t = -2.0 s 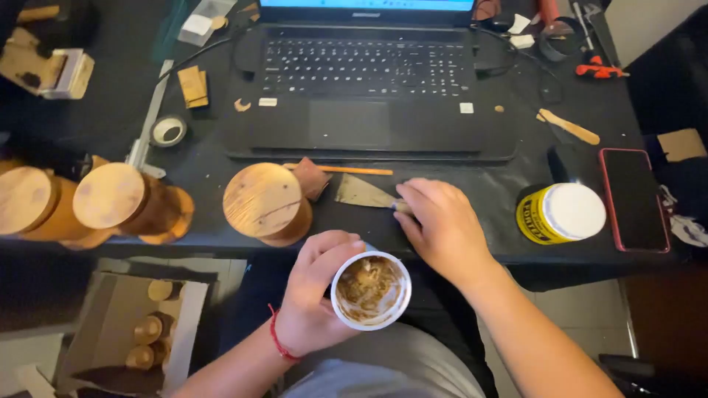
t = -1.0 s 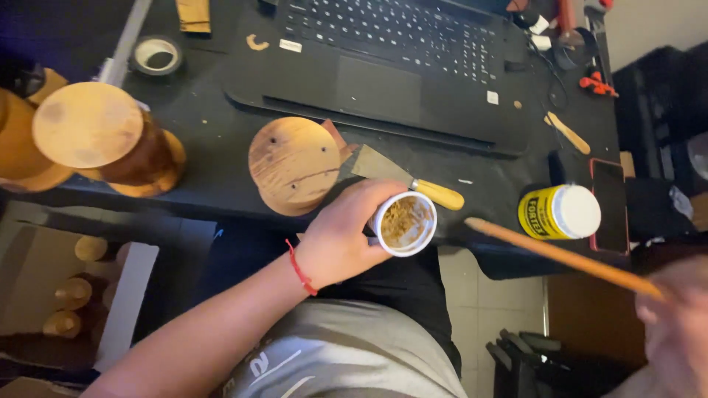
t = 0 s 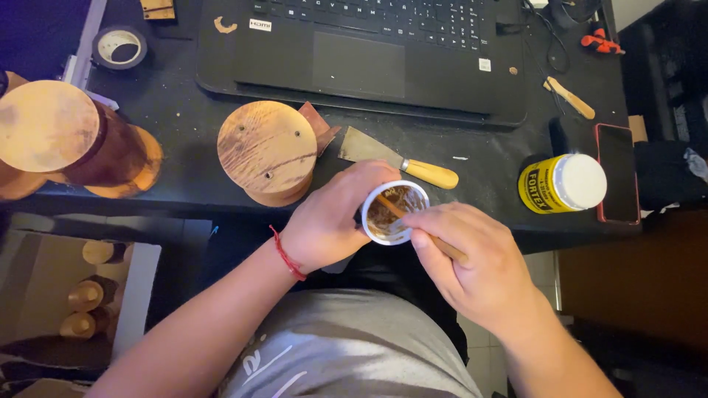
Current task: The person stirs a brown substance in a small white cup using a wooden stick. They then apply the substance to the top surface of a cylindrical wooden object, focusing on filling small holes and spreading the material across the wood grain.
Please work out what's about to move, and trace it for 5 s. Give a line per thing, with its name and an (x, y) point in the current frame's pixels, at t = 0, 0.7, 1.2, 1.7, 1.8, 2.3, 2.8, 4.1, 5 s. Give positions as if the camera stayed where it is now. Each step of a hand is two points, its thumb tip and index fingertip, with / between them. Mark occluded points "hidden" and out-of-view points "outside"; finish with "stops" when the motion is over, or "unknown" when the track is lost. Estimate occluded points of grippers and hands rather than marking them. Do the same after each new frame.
small white cup of brown filler: (394, 212) (407, 208) (400, 210) (402, 208) (402, 211) (403, 213) (401, 212) (405, 213) (409, 199)
long thin wooden stick: (421, 229) (448, 239) (424, 222) (420, 222) (422, 214) (412, 221) (428, 217) (420, 237) (478, 213)
left hand: (401, 224)/(403, 196) (403, 222)/(411, 178) (410, 219)/(399, 205) (398, 227)/(407, 183) (394, 224)/(407, 182) (396, 227)/(411, 186) (397, 230)/(409, 182) (396, 228)/(409, 183) (405, 220)/(406, 170)
right hand: (416, 235)/(404, 224) (447, 248)/(437, 233) (454, 233)/(455, 238) (450, 239)/(422, 221) (453, 227)/(433, 210) (446, 234)/(443, 242) (447, 227)/(436, 226) (457, 254)/(443, 225) (482, 226)/(469, 209)

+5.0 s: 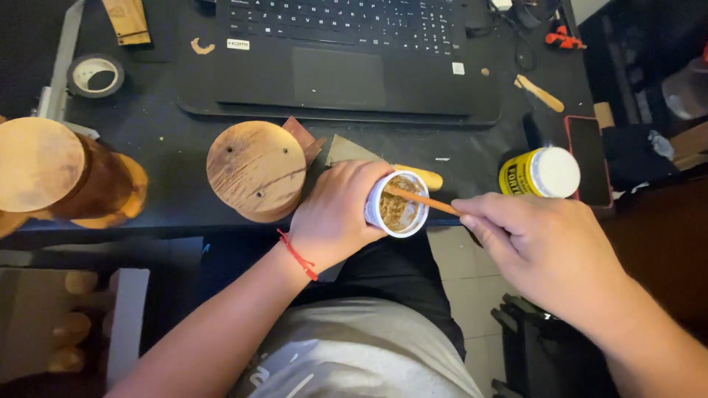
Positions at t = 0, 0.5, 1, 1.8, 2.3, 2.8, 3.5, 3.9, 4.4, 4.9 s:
small white cup of brown filler: (397, 203) (392, 173) stops
long thin wooden stick: (465, 213) (491, 201) (481, 226) (372, 213) (354, 206) (357, 208) (366, 208) (382, 212) (392, 213) (404, 207)
wooden cylinder with small holes: (257, 170) (257, 170) (257, 170) (256, 191) (254, 189) (263, 191) (259, 189) (257, 187) (269, 189) (271, 190)
left hand: (396, 224)/(392, 175) (398, 201)/(381, 143) (347, 263)/(345, 221) (268, 237)/(244, 145) (269, 235)/(262, 149) (269, 239)/(255, 146) (268, 236)/(257, 149) (265, 232)/(248, 146) (269, 236)/(256, 147) (269, 238)/(260, 150)
right hand: (469, 224)/(455, 209) (504, 215)/(497, 198) (490, 238)/(472, 224) (381, 235)/(371, 200) (369, 227)/(351, 199) (374, 231)/(352, 199) (381, 229)/(355, 199) (394, 237)/(377, 204) (409, 231)/(385, 201) (425, 235)/(382, 186)

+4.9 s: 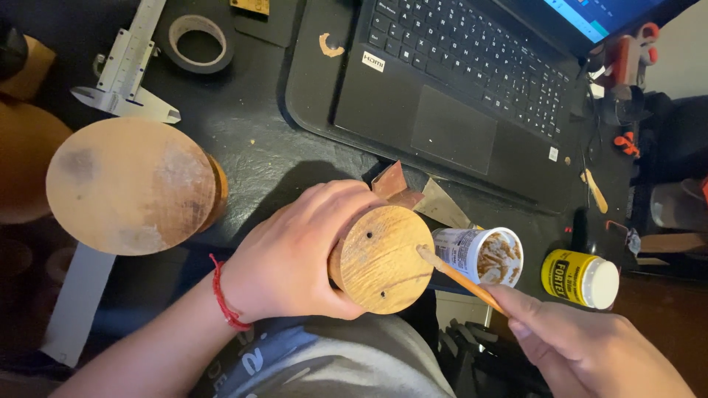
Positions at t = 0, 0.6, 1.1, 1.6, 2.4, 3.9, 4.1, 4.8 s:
small white cup of brown filler: (482, 256) (482, 256) (482, 256) (482, 256) (482, 256) (482, 256) (482, 256) (495, 263)
long thin wooden stick: (503, 310) (486, 312) (501, 294) (505, 304) (501, 304) (574, 332) (639, 358) (605, 327)
wooden cylinder with small holes: (383, 259) (383, 259) (379, 260) (381, 260) (384, 259) (386, 254) (401, 239) (412, 242)
left hand: (364, 308)/(380, 206) (362, 310)/(378, 205) (362, 309)/(378, 204) (363, 310)/(376, 205) (364, 309)/(377, 205) (361, 310)/(374, 200) (383, 301)/(364, 189) (521, 290)/(521, 249)
right hand: (513, 343)/(489, 283) (501, 331)/(477, 293) (523, 308)/(510, 290) (515, 315)/(499, 284) (521, 318)/(496, 286) (588, 366)/(567, 361) outside/(650, 387) (606, 326)/(584, 310)

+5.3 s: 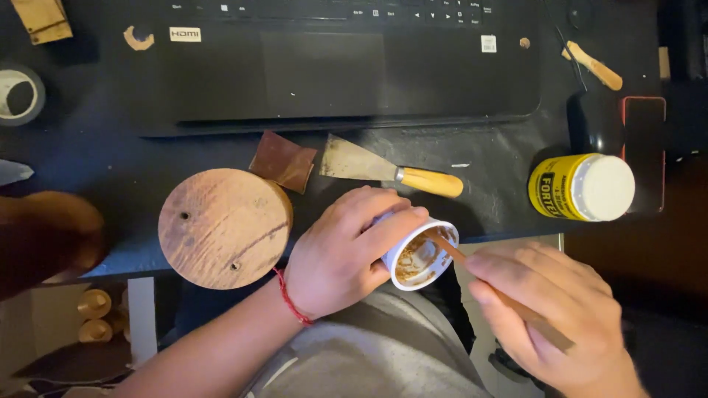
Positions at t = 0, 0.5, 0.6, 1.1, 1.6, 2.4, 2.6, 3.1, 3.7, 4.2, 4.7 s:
small white cup of brown filler: (418, 250) (419, 252) (418, 251) (402, 211) (411, 203) stops
long thin wooden stick: (498, 291) (491, 262) (494, 260) (538, 278) (421, 268) (370, 314) (373, 314) (377, 312) (392, 288) (406, 272) (392, 310)
left hand: (400, 237)/(422, 215) (401, 240)/(421, 218) (399, 238)/(420, 215) (400, 244)/(385, 168) (273, 355)/(292, 326) (240, 301)/(201, 170) stops
right hand: (471, 282)/(471, 269) (478, 249)/(468, 260) (487, 244)/(471, 260) (592, 300)/(561, 281) (468, 270)/(438, 259) (382, 333)/(383, 307) (378, 330)/(377, 323) (386, 330)/(380, 327) (416, 306)/(401, 283) (437, 275)/(426, 268) (397, 311)/(407, 301)

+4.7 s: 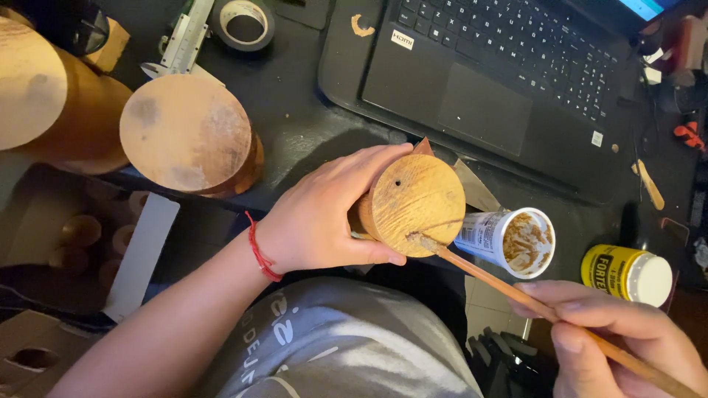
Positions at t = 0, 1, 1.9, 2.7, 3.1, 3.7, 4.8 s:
long thin wooden stick: (551, 316) (499, 334) (561, 319) (587, 279) (571, 265) (562, 265) (488, 312)
right hand: (562, 317)/(568, 312) (500, 376)/(504, 363) (587, 327)/(582, 308) (679, 321)/(650, 281) (612, 269)/(602, 259) (555, 252)/(568, 246) (455, 283)/(471, 284)

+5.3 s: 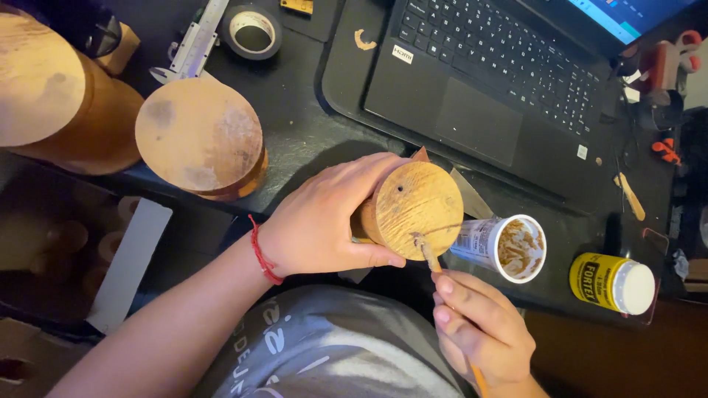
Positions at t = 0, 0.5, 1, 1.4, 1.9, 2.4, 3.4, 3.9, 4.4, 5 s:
long thin wooden stick: (458, 329) (463, 324) (472, 318) (461, 320) (484, 324) (491, 320) (496, 299) (490, 295) (515, 267) (498, 276)
right hand: (435, 308)/(440, 311) (437, 309)/(440, 308) (451, 327)/(459, 353) (439, 310)/(419, 300) (472, 337)/(459, 347) (487, 319)/(479, 339) (513, 295)/(475, 268) (503, 285)/(464, 268) (518, 260)/(491, 238) (473, 260)/(463, 243)

